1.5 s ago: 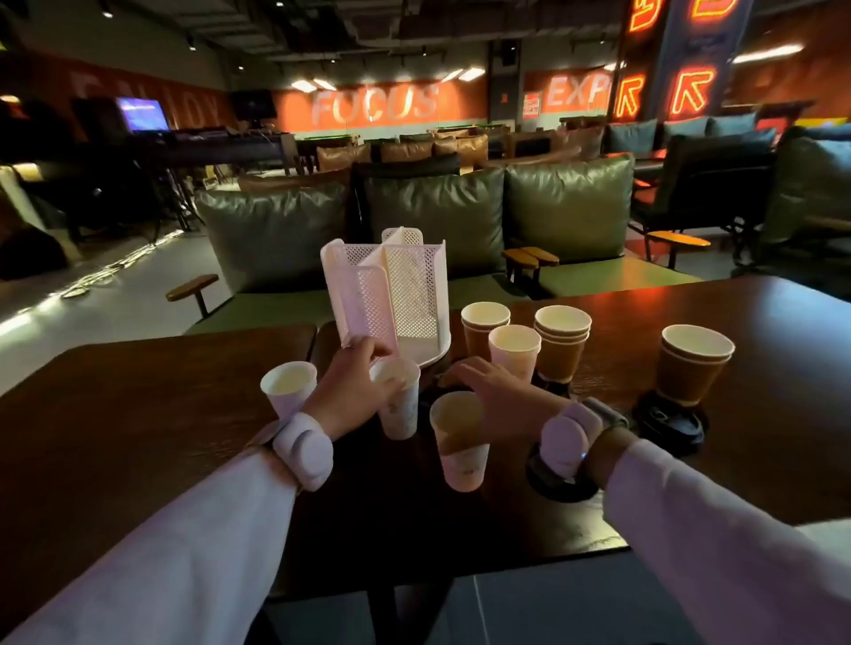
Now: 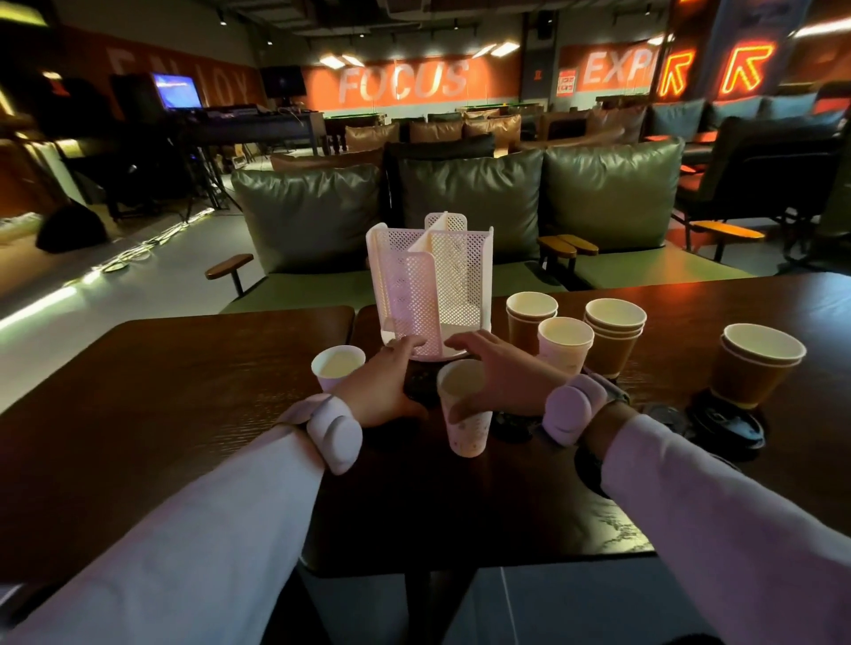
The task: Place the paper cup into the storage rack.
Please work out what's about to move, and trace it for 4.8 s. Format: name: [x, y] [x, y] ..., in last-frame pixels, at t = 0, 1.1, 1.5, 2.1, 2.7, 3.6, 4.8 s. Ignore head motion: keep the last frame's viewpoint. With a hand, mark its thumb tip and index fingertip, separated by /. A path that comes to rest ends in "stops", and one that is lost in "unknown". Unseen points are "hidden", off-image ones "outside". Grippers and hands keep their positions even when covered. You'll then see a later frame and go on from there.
white patterned paper cup: [339, 368] [362, 375] [407, 329] [466, 362] [472, 389] [481, 383] hidden
white patterned paper cup: [564, 346] [564, 346] [564, 346] [564, 346] [563, 357] [521, 291] [472, 373]
left hand: [430, 412]/[423, 336] [381, 362]/[357, 326] [424, 320]/[396, 271] [488, 375]/[459, 314] [500, 381]/[473, 346] [515, 392]/[471, 327] [492, 401]/[456, 336]
right hand: [449, 414]/[447, 337] [436, 414]/[435, 357] [451, 425]/[451, 333] [504, 417]/[501, 329] [552, 368]/[549, 325] [541, 298]/[535, 281] [481, 372]/[478, 373]

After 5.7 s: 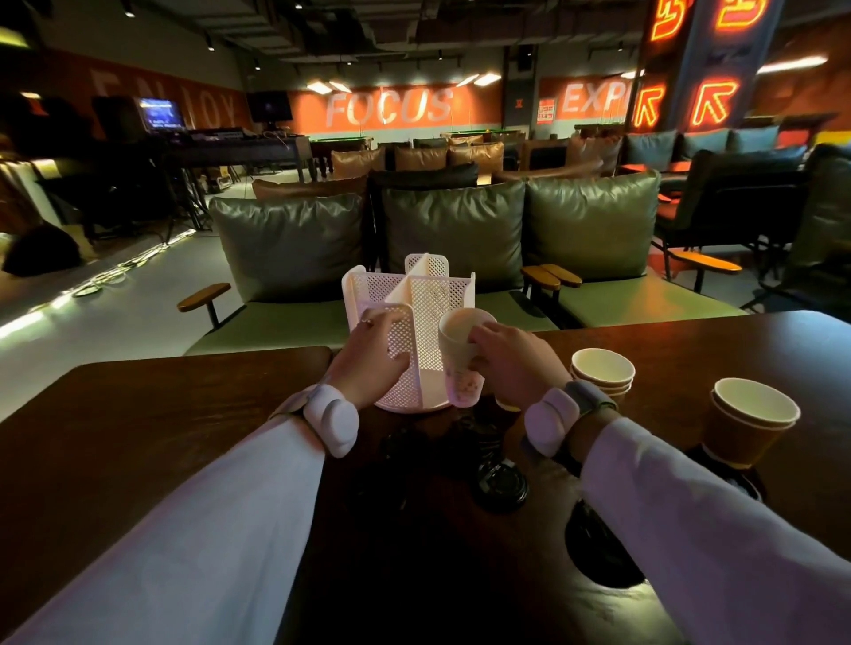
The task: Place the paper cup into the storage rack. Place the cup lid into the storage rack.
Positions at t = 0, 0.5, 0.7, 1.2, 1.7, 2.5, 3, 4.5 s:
white mesh storage rack: [415, 332] [410, 327] [409, 327] [404, 356] [402, 388] stops
white patterned paper cup: [464, 382] [439, 375] [433, 379] [426, 413] [423, 452] [419, 446] hidden hidden
white patterned paper cup: [463, 344] [438, 345] [432, 350] [424, 382] [419, 421] [415, 416] hidden hidden
left hand: [405, 353]/[404, 314] [407, 322]/[402, 304] [399, 310]/[393, 306] [386, 334]/[385, 338] [378, 363]/[377, 364] [371, 363]/[367, 365] [385, 368]/[398, 329] [357, 586]/[326, 494]
right hand: [471, 359]/[473, 344] [448, 359]/[451, 350] [445, 363]/[445, 358] [437, 380]/[435, 374] [430, 414]/[429, 406] [438, 413]/[433, 388] [480, 406]/[475, 398] [400, 551]/[394, 505]

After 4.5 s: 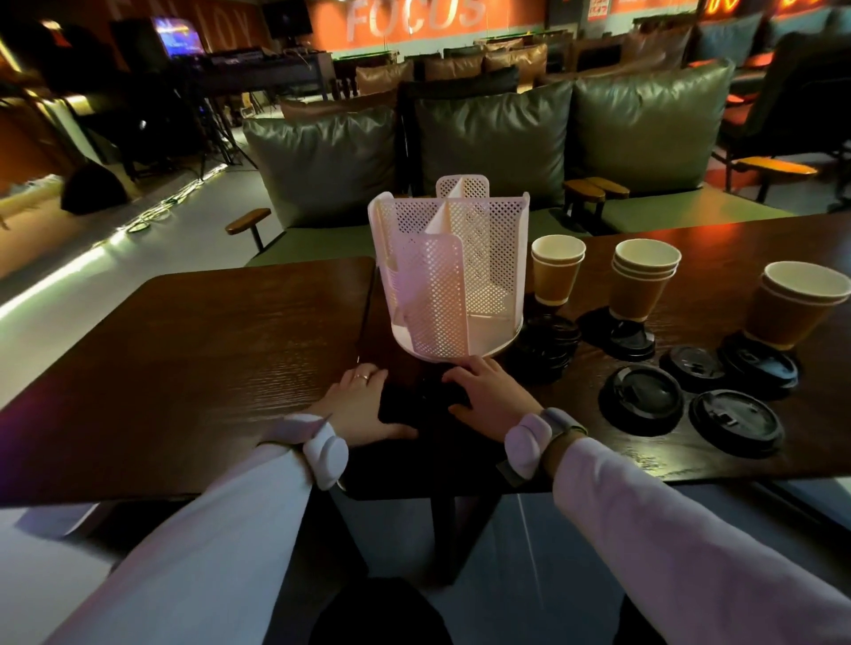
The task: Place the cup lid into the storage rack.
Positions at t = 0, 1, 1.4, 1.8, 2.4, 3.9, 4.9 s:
black cup lid: [399, 406] [399, 406] [399, 406] [399, 406] [536, 399] [509, 384] [461, 392]
black cup lid: hidden hidden hidden hidden hidden [555, 341] [505, 358]
left hand: [416, 431]/[384, 367] [487, 428]/[460, 357] [498, 427]/[473, 358] [523, 397]/[496, 343] [562, 429]/[535, 360] [516, 397]/[504, 341] [471, 429]/[452, 367]
right hand: [451, 407]/[444, 374] [507, 403]/[520, 350] [519, 401]/[529, 369] [578, 350]/[579, 344] [615, 349]/[622, 344] [545, 368]/[558, 324] [499, 390]/[517, 324]

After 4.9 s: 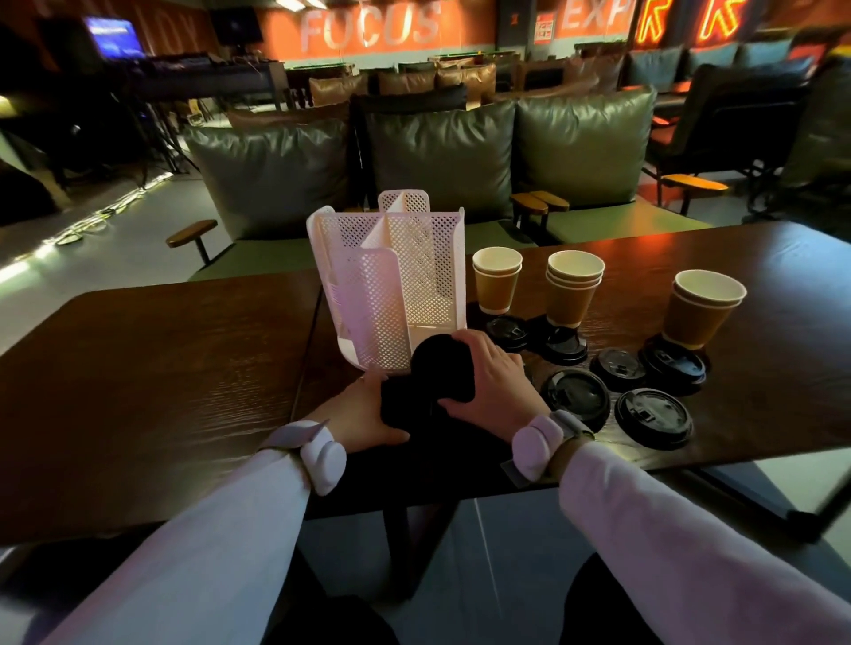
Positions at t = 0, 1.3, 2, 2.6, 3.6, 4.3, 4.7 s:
black cup lid: [406, 403] [434, 354] [439, 349] [458, 342] [496, 347] [530, 371] [535, 362]
black cup lid: [443, 368] [465, 353] [458, 356] [446, 345] hidden hidden hidden
black cup lid: hidden hidden hidden hidden hidden [546, 374] [510, 364]
left hand: [412, 439]/[395, 379] [420, 346]/[414, 336] [417, 341]/[418, 329] [414, 333]/[421, 318] [460, 344]/[446, 330] [488, 364]/[479, 360] [485, 332]/[498, 345]
right hand: [437, 400]/[453, 335] [442, 384]/[475, 313] [479, 337]/[466, 321] [467, 343]/[472, 353] [513, 384]/[539, 347] [526, 396]/[552, 332] [491, 400]/[511, 325]

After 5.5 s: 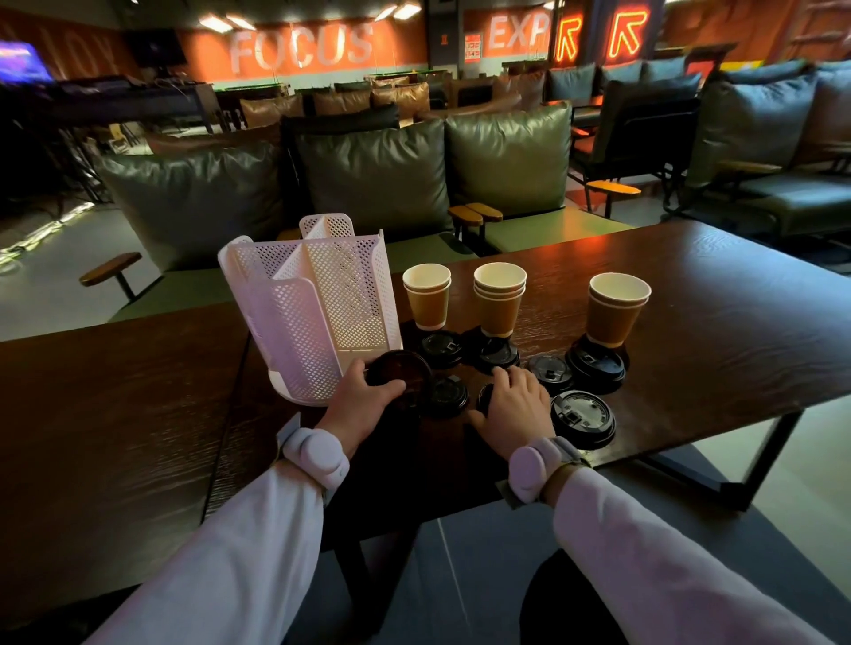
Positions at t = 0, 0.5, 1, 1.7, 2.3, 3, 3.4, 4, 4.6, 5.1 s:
black cup lid: [399, 379] [393, 382] [402, 397] [395, 388] [382, 381] [388, 382] [393, 382] [382, 372] [392, 370] [412, 365]
black cup lid: [497, 403] [475, 372] [419, 394] hidden hidden hidden hidden hidden hidden hidden
black cup lid: [440, 348] [440, 348] [440, 348] [440, 348] [440, 348] [444, 348] [446, 348] [418, 323] [402, 359] hidden
left hand: [404, 380]/[386, 361] [391, 378]/[386, 369] [388, 355]/[397, 367] [393, 366]/[390, 356] [376, 359]/[380, 352] [386, 361]/[391, 353] [392, 362]/[397, 356] [368, 354]/[374, 341] [397, 357]/[388, 344] [407, 354]/[400, 338]
right hand: [468, 406]/[497, 365] [456, 394]/[489, 341] [414, 434]/[415, 355] [416, 392]/[409, 354] [445, 371]/[436, 339] [463, 351]/[460, 345] [447, 372]/[451, 354] [415, 356]/[428, 341] [396, 397]/[410, 369] [482, 373]/[489, 359]

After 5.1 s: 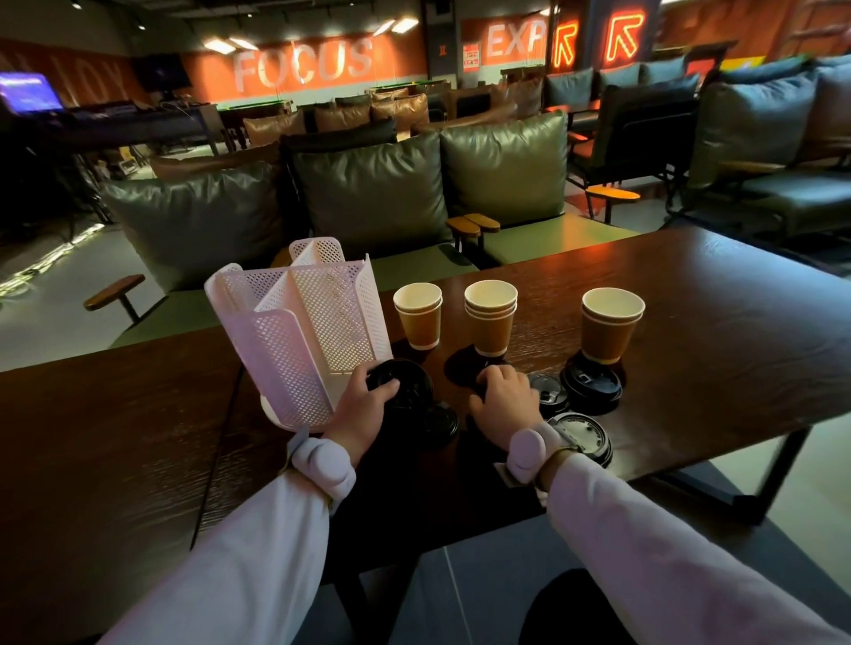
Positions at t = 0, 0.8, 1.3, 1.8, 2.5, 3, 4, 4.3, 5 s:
black cup lid: [400, 390] [404, 390] [389, 394] [389, 399] [453, 389] [466, 387] [379, 401] [354, 404] [347, 401]
black cup lid: [492, 383] [474, 383] [469, 388] [483, 401] [491, 409] stops
black cup lid: [592, 383] [592, 383] [592, 383] [592, 383] [586, 379] [589, 378] [388, 383] [356, 389] hidden
left hand: [395, 379]/[388, 363] [400, 379]/[396, 362] [386, 383]/[381, 365] [385, 385]/[379, 368] [451, 376]/[442, 359] [464, 376]/[456, 357] [354, 355]/[382, 363] [353, 382]/[347, 362] [337, 384]/[335, 379]
right hand: [473, 395]/[480, 380] [457, 397]/[482, 378] [456, 404]/[484, 361] [469, 414]/[493, 375] [585, 394]/[592, 379] [579, 390]/[601, 380] [421, 412]/[406, 382] [378, 423]/[366, 391] [329, 443]/[339, 374]

